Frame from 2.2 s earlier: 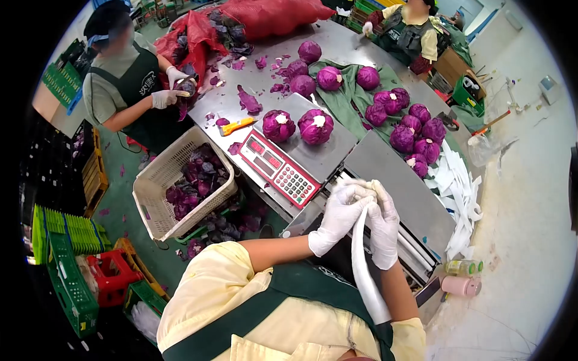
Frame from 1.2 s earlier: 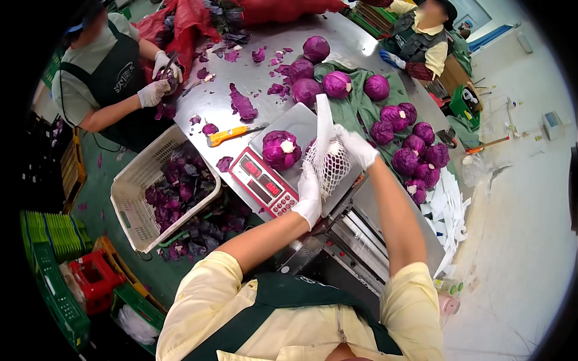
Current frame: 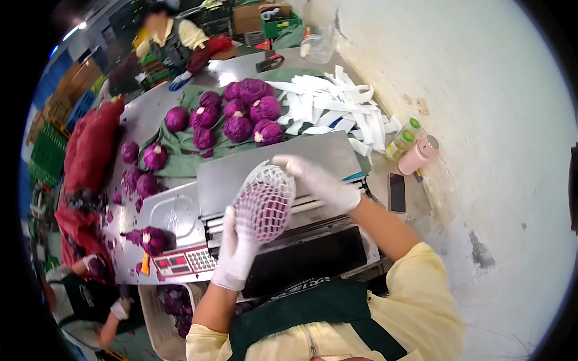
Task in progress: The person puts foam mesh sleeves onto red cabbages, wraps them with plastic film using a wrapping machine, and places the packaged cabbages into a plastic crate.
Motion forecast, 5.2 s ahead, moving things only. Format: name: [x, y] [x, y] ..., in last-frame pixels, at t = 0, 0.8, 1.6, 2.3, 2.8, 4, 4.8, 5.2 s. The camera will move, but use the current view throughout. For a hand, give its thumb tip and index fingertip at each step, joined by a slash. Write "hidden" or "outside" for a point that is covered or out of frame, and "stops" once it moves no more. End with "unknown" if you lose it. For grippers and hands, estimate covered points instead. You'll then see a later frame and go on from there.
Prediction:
red cabbage: [265, 208] [275, 173] [275, 173] [275, 173] [275, 173] [280, 158] [296, 172] [299, 171]
red cabbage: [154, 240] [154, 240] [154, 240] [159, 235] [164, 279] [246, 167] [261, 180] [259, 182]
white foam mesh sleeve: [265, 204] [274, 175] [274, 175] [274, 175] [274, 175] [282, 163] [297, 176] [301, 175]
white foam mesh sleeve: hidden [319, 116] [211, 290] [156, 230] [168, 277] [247, 172] [265, 184] [261, 186]
left hand: [230, 204]/[252, 192] [261, 155]/[239, 141] [167, 253]/[169, 254] [141, 245]/[145, 245] [139, 267]/[150, 259] [242, 155]/[237, 151] [249, 155]/[258, 157] [226, 169]/[227, 163]
right hand: [293, 161]/[280, 160] [346, 131]/[347, 131] [182, 252]/[178, 242] [155, 216]/[158, 218] [151, 266]/[152, 268] [294, 137]/[285, 145] [298, 152]/[298, 153] [320, 152]/[319, 147]

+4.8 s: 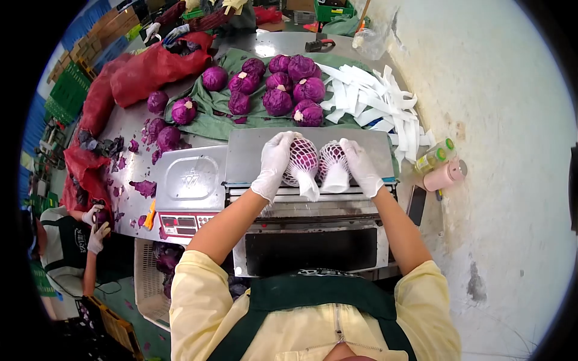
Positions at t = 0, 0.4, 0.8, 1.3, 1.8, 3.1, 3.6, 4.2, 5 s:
red cabbage: [335, 162] [338, 162] [338, 162] [338, 162] [338, 143] [354, 227] [342, 256] [354, 277] [345, 330]
red cabbage: [299, 161] [297, 162] [297, 162] [297, 162] [298, 140] [308, 227] [303, 253] [315, 280] [295, 333]
white foam mesh sleeve: [335, 166] [339, 166] [339, 166] [339, 166] [338, 143] [354, 225] [342, 255] [354, 277] [348, 329]
white foam mesh sleeve: [301, 165] [297, 166] [297, 166] [297, 166] [299, 141] [309, 230] [303, 252] [313, 280] [299, 330]
clear plastic film: hidden hidden [315, 204] [322, 192] [317, 147] [330, 225] [324, 254] [330, 280] [319, 331]
left hand: [293, 133]/[301, 137] [266, 142]/[267, 135] [251, 202]/[270, 190] [228, 188]/[240, 183] [294, 151]/[284, 127] [300, 209]/[303, 215] [270, 246]/[282, 257] [250, 265]/[258, 272] [318, 302]/[331, 287]
right hand: [342, 143]/[340, 143] [364, 148]/[363, 143] [384, 199]/[378, 192] [411, 174]/[411, 168] [350, 158]/[347, 134] [369, 222]/[358, 198] [370, 247]/[351, 257] [392, 262]/[390, 272] [324, 293]/[308, 298]

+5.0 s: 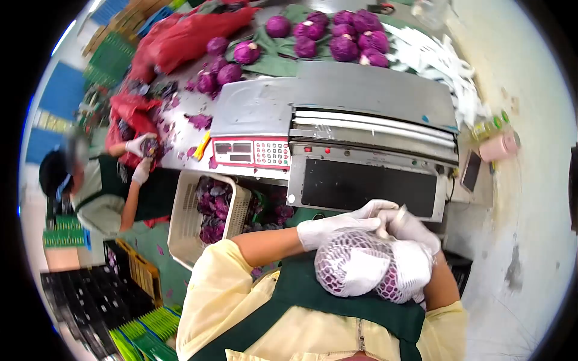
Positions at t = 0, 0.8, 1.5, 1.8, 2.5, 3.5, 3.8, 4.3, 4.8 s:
red cabbage: [400, 271] [415, 320] [399, 309] hidden hidden hidden hidden hidden hidden
red cabbage: [348, 264] [434, 300] [415, 307] hidden hidden hidden hidden hidden hidden
white foam mesh sleeve: [403, 270] [415, 320] [399, 308] hidden hidden hidden hidden hidden hidden
white foam mesh sleeve: [350, 264] [434, 300] [415, 307] hidden hidden hidden hidden hidden hidden
clear plastic film: [375, 264] [428, 311] [409, 308] hidden hidden hidden hidden hidden hidden
red cabbage: [229, 75] [229, 75] [229, 75] [229, 75] [232, 71] [255, 94] [251, 99] stops
left hand: [383, 222]/[395, 214] [446, 280]/[440, 281] [426, 266]/[424, 259] [396, 254]/[406, 235] [240, 75]/[226, 61] [262, 98]/[251, 70] [259, 90]/[245, 66] [247, 140]/[237, 131] [344, 113]/[332, 91]
right hand: [389, 214]/[368, 224] [438, 315]/[446, 300] [418, 307]/[424, 310] [443, 250]/[458, 244] [450, 208]/[453, 211] [446, 202]/[451, 200] [472, 154]/[473, 149] [455, 101]/[453, 97] [453, 74]/[452, 67]

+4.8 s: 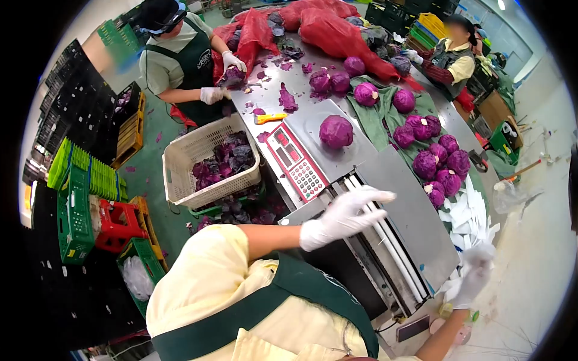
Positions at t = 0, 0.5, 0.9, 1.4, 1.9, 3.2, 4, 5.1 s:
red cabbage: [336, 132] [336, 132] [336, 132] [336, 132] [320, 139] [301, 216] [416, 214] [418, 216]
red cabbage: [340, 82] [340, 82] [340, 82] [340, 82] [340, 82] [340, 82] [341, 81] [341, 133]
white foam mesh sleeve: [470, 266] [364, 284] [287, 222] [313, 143] [324, 129] [298, 218] [413, 213] [416, 216]
left hand: [382, 217]/[391, 196] [372, 226]/[375, 221] [342, 173]/[348, 167] [311, 123]/[312, 121] [312, 117]/[326, 128] [319, 173]/[329, 179] [342, 88]/[347, 62] [332, 142]/[353, 113]
right hand: [472, 259]/[476, 254] [382, 245]/[378, 240] [345, 179]/[351, 170] [334, 145]/[344, 146] [348, 131]/[341, 134] [338, 196]/[342, 194] [438, 210]/[431, 205] [448, 229]/[453, 223]

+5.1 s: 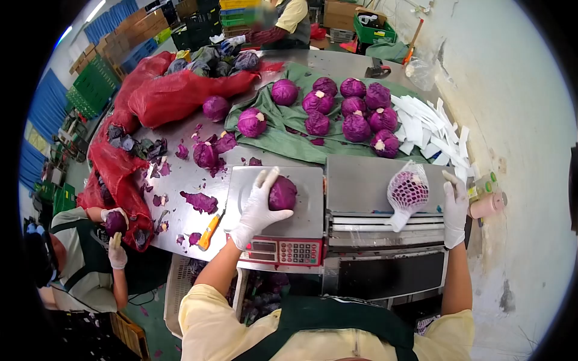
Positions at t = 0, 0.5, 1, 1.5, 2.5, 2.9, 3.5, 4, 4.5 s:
red cabbage: [281, 193] [284, 198] [284, 198] [284, 198] [284, 198] [284, 198] [290, 199] [288, 268] [352, 294]
white foam mesh sleeve: hidden hidden [484, 141] [453, 147] [404, 297] [376, 244] [285, 195] [284, 264] [351, 294]
left hand: [288, 213]/[276, 171] [275, 209]/[249, 187] [246, 233]/[226, 230] [259, 253]/[247, 247] [389, 270]/[386, 266] [317, 251]/[320, 245] [257, 207]/[274, 207] [258, 238]/[275, 234] [298, 270]/[285, 263]
right hand: [446, 184]/[444, 175] [496, 306]/[506, 309] [480, 148]/[477, 144] [453, 143]/[451, 137] [395, 271]/[378, 251] [346, 240]/[344, 233] [293, 164]/[290, 169] [300, 237]/[292, 236] [367, 263]/[339, 270]

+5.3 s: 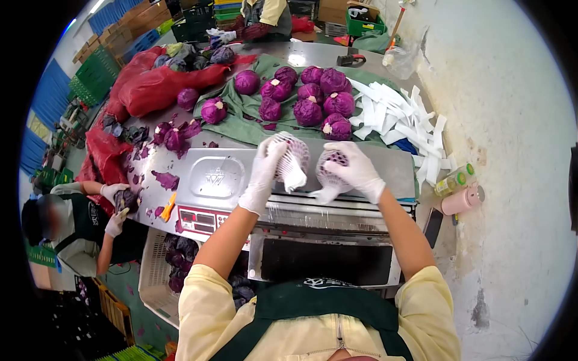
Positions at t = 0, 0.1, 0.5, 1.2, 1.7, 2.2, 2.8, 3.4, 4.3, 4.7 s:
red cabbage: [335, 169] [358, 168] [357, 175] [360, 175] [360, 175] [359, 168] [370, 183] [368, 171] [358, 274] [361, 274]
red cabbage: [291, 158] [316, 166] [320, 170] [317, 172] [317, 172] [320, 164] [331, 178] [330, 167] [320, 269] [318, 268]
white foam mesh sleeve: [333, 173] [358, 171] [355, 180] [359, 180] [359, 180] [359, 168] [369, 184] [368, 171] [357, 274] [359, 274]
white foam mesh sleeve: [292, 162] [316, 169] [320, 175] [318, 176] [318, 176] [321, 164] [331, 178] [330, 166] [321, 269] [320, 268]
clear plastic film: hidden hidden hidden [333, 220] [337, 221] [339, 167] [349, 182] [349, 169] [337, 271] [334, 270]
left hand: [284, 145]/[279, 138] [315, 152]/[311, 146] [312, 152]/[315, 149] [256, 193]/[272, 178] [281, 214]/[289, 215] [299, 156]/[319, 140] [323, 158]/[310, 161] [314, 179]/[327, 153] [296, 259]/[305, 273] [281, 271]/[284, 275]
right hand: [330, 166]/[332, 148] [364, 160]/[360, 146] [360, 158]/[360, 153] [414, 214]/[406, 196] [397, 223]/[397, 224] [377, 180]/[372, 150] [383, 171]/[372, 177] [379, 176]/[372, 163] [377, 271]/[361, 275] [385, 292]/[379, 289]

